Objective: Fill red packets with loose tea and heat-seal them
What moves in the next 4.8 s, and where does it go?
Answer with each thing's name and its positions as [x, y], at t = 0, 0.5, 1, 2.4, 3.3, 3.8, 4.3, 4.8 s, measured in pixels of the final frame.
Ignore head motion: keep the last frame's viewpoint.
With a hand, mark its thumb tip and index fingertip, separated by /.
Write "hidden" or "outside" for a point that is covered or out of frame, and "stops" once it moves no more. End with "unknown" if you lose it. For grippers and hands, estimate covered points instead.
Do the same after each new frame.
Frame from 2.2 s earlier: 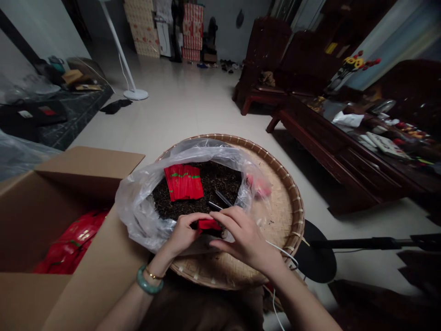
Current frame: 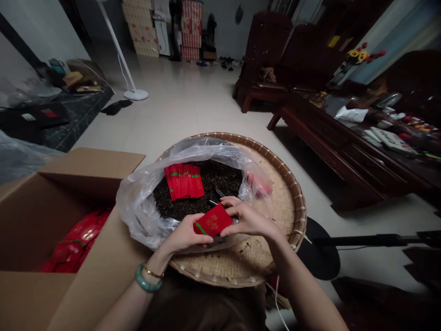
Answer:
red tea packet with green stripe: [212, 222] [210, 220] [210, 224] [210, 221] [212, 227] [211, 228] [210, 231] [205, 221]
left hand: [216, 243]/[213, 227] [217, 239]/[214, 225] [218, 235]/[213, 229] [214, 230]/[213, 215] [216, 231]/[216, 219] [218, 237]/[214, 227] [216, 216]/[217, 226] [218, 220]/[215, 216]
right hand: [219, 238]/[217, 227] [218, 223]/[221, 207] [214, 234]/[214, 227] [221, 226]/[216, 222] [211, 211]/[214, 215] [200, 210]/[211, 214] [200, 207]/[214, 214] [215, 192]/[218, 200]

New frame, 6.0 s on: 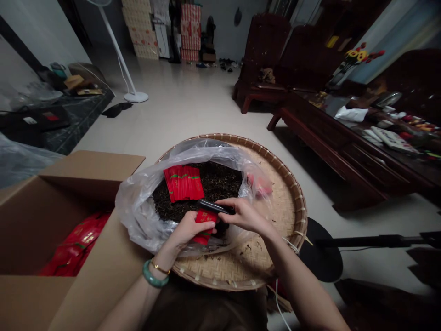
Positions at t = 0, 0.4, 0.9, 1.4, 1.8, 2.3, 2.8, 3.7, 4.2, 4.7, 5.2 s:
red tea packet with green stripe: [205, 226] [205, 223] [205, 224] [204, 222] [206, 223] [191, 215] hidden hidden hidden hidden hidden
red tea packet with green stripe: hidden hidden hidden hidden hidden hidden hidden [184, 187] [191, 219] [196, 220] [229, 193]
red tea packet with green stripe: hidden hidden hidden hidden hidden hidden hidden [186, 179] [197, 190] stops
black handheld heat sealer: [219, 209] [224, 199] [220, 206] [229, 196] [234, 214] stops
left hand: [218, 224]/[214, 220] [218, 223]/[215, 219] [218, 222]/[214, 219] [217, 222]/[213, 218] [220, 225]/[215, 220] [190, 221]/[194, 205] [191, 195]/[187, 186] [171, 189]/[182, 189] [199, 212]/[200, 207] [204, 212]/[204, 205] [201, 187]/[196, 175]
right hand: [220, 216]/[212, 208] [224, 208]/[218, 199] [220, 213]/[214, 206] [227, 205]/[224, 195] [213, 204]/[212, 200] [232, 187]/[222, 191] [198, 199]/[200, 195] [200, 198]/[197, 198] [204, 204]/[201, 189] [202, 203]/[201, 200] [246, 192]/[242, 190]

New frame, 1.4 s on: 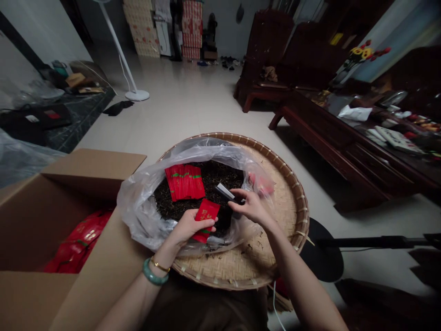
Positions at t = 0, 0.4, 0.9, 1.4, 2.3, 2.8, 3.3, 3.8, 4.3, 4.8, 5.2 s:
red tea packet with green stripe: [205, 221] [207, 222] [192, 214] hidden hidden hidden hidden hidden hidden hidden hidden
red tea packet with green stripe: hidden hidden hidden hidden [185, 186] [192, 218] [197, 219] [230, 192] [219, 211] [220, 226] [219, 226]
red tea packet with green stripe: hidden hidden hidden hidden [187, 178] [197, 189] [197, 189] [199, 190] [201, 189] [198, 182] [200, 188]
black handheld heat sealer: [231, 195] [236, 213] stops
left hand: [218, 221]/[214, 217] [221, 224]/[216, 220] [191, 221]/[194, 204] [192, 194]/[187, 185] [172, 188]/[182, 188] [200, 212]/[201, 206] [205, 211]/[205, 204] [202, 186]/[197, 174] [208, 211]/[210, 209] [202, 193]/[202, 189] [207, 217]/[211, 214]
right hand: [227, 205]/[225, 194] [214, 203]/[213, 199] [233, 186]/[222, 190] [199, 198]/[201, 193] [201, 197]/[198, 197] [205, 203]/[202, 188] [203, 202]/[202, 199] [247, 191]/[243, 189] [225, 217]/[220, 210] [232, 226]/[223, 222] [226, 227]/[213, 224]

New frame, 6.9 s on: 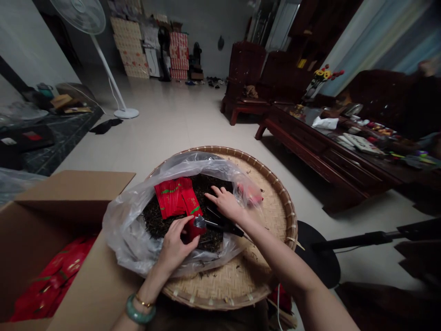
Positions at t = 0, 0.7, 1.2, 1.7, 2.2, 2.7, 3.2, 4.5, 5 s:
handful of loose dark tea leaves: hidden [221, 194] [221, 194] [224, 200] [221, 207] [210, 213] [203, 219] hidden hidden
right hand: [220, 202]/[207, 194] [220, 199]/[216, 192] [227, 188]/[222, 188] [225, 193]/[221, 189] [226, 193]/[219, 195] [218, 199]/[206, 201] [210, 210]/[193, 208] [206, 223]/[202, 207] [201, 235]/[189, 217]

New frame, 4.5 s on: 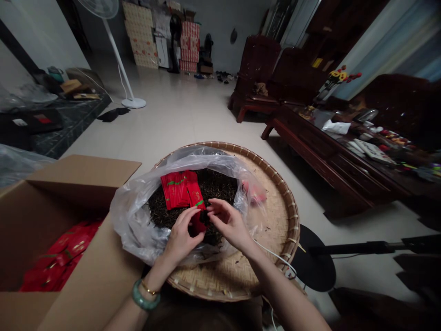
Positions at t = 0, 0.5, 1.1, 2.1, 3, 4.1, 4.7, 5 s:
red tea packet with green stripe: [198, 222] [196, 223] [196, 223] [197, 226] [197, 227] [206, 233] [206, 237] [207, 242]
left hand: [201, 228]/[201, 210] [198, 227]/[198, 210] [198, 227]/[199, 210] [198, 231]/[199, 213] [202, 236]/[202, 219] [213, 244]/[211, 227] [215, 226]/[213, 225] [221, 240]/[215, 234]
right hand: [211, 217]/[208, 201] [205, 228]/[195, 209] [207, 227]/[198, 205] [209, 225]/[203, 217] [207, 225]/[203, 227] [210, 225]/[220, 231] [206, 218]/[208, 215] [201, 219]/[208, 223]

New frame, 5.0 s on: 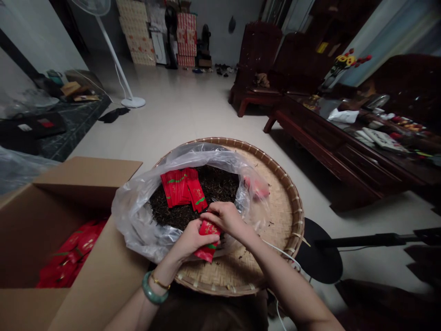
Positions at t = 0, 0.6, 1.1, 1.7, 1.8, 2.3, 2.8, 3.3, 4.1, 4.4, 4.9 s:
red tea packet with green stripe: [208, 239] [207, 232] [210, 238] [206, 234] [205, 233] [202, 231] [199, 230] [199, 231] [200, 231] [205, 232] [199, 228]
left hand: [222, 237]/[216, 231] [217, 245]/[211, 228] [215, 255]/[210, 237] [213, 246]/[206, 230] [213, 244]/[205, 231] [210, 238]/[205, 225] [209, 234]/[206, 226] [209, 237]/[207, 227] [210, 235]/[207, 228] [214, 238]/[210, 230] [213, 227]/[209, 219]
right hand: [201, 216]/[208, 220] [217, 219]/[208, 224] [216, 237]/[214, 242] [213, 227]/[208, 228] [213, 226]/[209, 227] [220, 201]/[217, 196] [203, 230]/[203, 230] [200, 235]/[201, 233] [206, 227]/[207, 204] [197, 219]/[203, 221] [218, 217]/[218, 203]

